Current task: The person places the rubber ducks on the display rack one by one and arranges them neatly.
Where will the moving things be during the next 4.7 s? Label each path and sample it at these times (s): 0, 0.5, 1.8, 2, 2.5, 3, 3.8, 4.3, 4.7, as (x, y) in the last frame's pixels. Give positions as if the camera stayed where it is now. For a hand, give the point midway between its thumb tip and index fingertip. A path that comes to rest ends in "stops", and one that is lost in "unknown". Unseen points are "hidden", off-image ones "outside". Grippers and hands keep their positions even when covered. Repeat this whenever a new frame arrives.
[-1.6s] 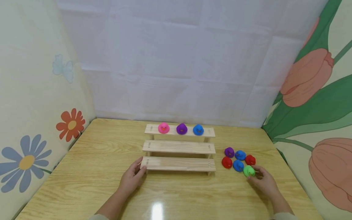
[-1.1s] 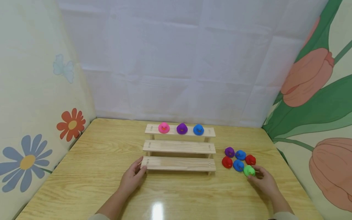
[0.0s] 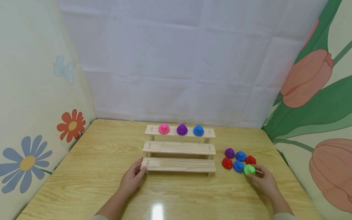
green rubber duck: (249, 170) (249, 166) (231, 150) (226, 148) (210, 145) (195, 145) (175, 144) (167, 143) (163, 144)
right hand: (237, 169) (238, 164) (219, 148) (214, 146) (198, 143) (184, 143) (164, 142) (154, 142) (149, 142)

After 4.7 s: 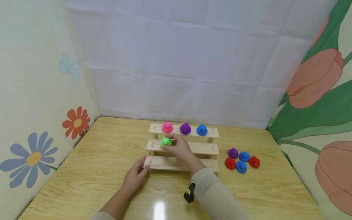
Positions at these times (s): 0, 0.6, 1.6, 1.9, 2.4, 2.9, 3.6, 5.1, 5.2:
right hand: (153, 141) (151, 142) (151, 142) (155, 142) (166, 143) (181, 142) (204, 145) (229, 161) (229, 162)

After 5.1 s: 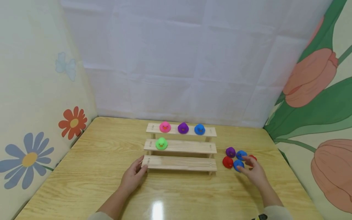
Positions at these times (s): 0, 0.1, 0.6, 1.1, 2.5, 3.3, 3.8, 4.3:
blue rubber duck: (238, 165) (238, 165) (239, 165) (239, 165) (239, 164) (240, 161) (235, 156) (228, 151)
right hand: (227, 160) (227, 161) (227, 163) (227, 165) (227, 163) (227, 159) (223, 153) (215, 148)

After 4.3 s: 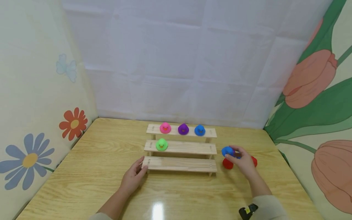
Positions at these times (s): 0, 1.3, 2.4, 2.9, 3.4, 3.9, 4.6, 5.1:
blue rubber duck: (228, 152) (202, 144) (183, 144) stops
right hand: (215, 149) (190, 142) (172, 142) (169, 143) (169, 143) (169, 144) (176, 143) (185, 143)

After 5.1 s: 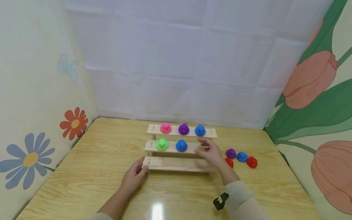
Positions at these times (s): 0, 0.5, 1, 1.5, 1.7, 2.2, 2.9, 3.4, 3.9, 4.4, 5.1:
red rubber duck: (230, 163) (230, 163) (230, 163) (230, 163) (230, 163) (230, 163) (228, 163) (228, 163) (227, 163) (225, 160) (226, 155)
right hand: (185, 143) (195, 144) (207, 148) (214, 154) (215, 156) (216, 160) (216, 163) (215, 162) (214, 161) (212, 158) (213, 152)

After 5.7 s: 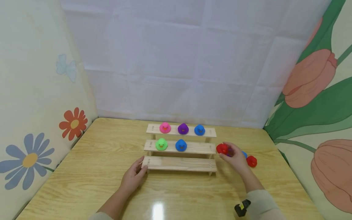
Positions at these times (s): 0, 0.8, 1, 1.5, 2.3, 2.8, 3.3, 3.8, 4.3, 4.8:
red rubber duck: (222, 149) (211, 145) (208, 145) (202, 145) (199, 146) stops
right hand: (210, 147) (198, 143) (194, 143) (189, 143) (186, 145) (186, 146) (186, 146) (192, 146) (202, 146) (214, 148)

